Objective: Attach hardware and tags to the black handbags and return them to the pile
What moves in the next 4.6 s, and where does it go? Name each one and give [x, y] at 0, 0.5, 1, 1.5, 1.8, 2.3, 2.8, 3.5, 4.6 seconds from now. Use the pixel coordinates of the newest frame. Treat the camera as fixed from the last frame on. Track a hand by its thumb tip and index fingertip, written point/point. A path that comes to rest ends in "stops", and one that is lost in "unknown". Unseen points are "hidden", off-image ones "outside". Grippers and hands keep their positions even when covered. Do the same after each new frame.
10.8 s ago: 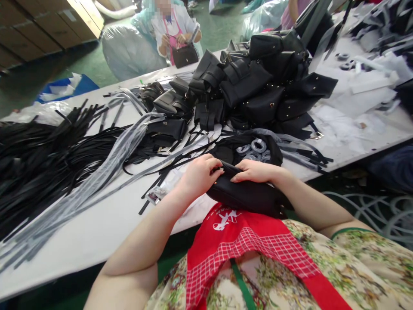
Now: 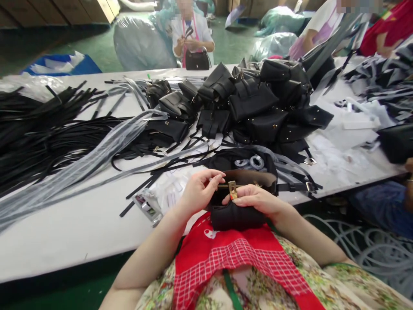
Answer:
black handbag with gold clasp and studs: [242, 200] [242, 204] [240, 201] [244, 203] [240, 202] [238, 200] [241, 183] [233, 181] [254, 179]
left hand: [222, 178]/[226, 178] [228, 192]/[225, 195] [227, 197]/[226, 201] [235, 195]/[229, 196] [218, 177]/[212, 181] [202, 186]/[199, 183] [197, 179]/[198, 185] [187, 188]/[190, 201] [198, 194]/[204, 195]
right hand: [235, 204]/[224, 204] [230, 212]/[220, 212] [227, 206]/[224, 211] [225, 205]/[221, 216] [224, 205]/[217, 210] [226, 205]/[220, 207] [270, 164]/[267, 163] [224, 198]/[230, 187] [258, 176]/[253, 167]

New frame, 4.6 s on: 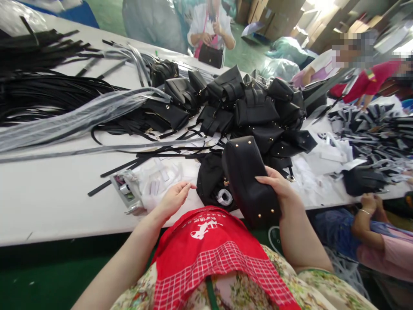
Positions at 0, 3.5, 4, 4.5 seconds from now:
black handbag with gold clasp and studs: [250, 181] [264, 179] [253, 179] [244, 179]
left hand: [193, 185]/[196, 188] [207, 186]/[211, 188] unknown

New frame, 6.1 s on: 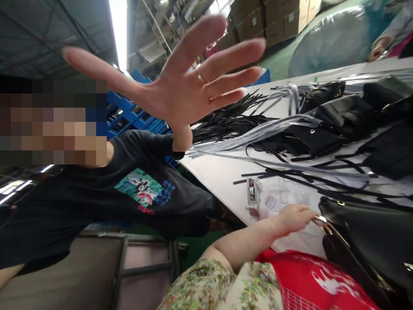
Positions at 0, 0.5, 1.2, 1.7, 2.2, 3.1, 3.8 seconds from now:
black handbag with gold clasp and studs: [371, 245] [406, 259] outside outside outside [392, 241] outside
left hand: [320, 217]/[324, 226] [313, 204]/[316, 215] [317, 197]/[314, 205] [318, 199]/[312, 206] [290, 193]/[289, 191] [323, 198]/[319, 205] [321, 201]/[318, 205]

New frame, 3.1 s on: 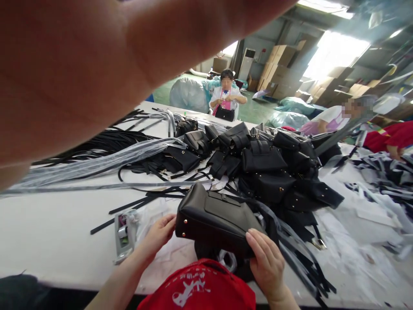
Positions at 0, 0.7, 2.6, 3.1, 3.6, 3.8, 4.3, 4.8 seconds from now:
black handbag with gold clasp and studs: [219, 222] [254, 204] [290, 149] stops
black handbag with gold clasp and studs: [178, 162] [178, 162] [184, 145] [204, 198] [227, 232] [223, 237] stops
left hand: [181, 216]/[182, 222] [180, 219]/[181, 222] [195, 156]/[192, 161] [228, 233]/[224, 239] [209, 234]/[210, 231] [211, 240]/[211, 233] [208, 234]/[208, 233] [209, 235]/[207, 236]
right hand: [259, 249]/[248, 235] [271, 221]/[271, 216] unknown

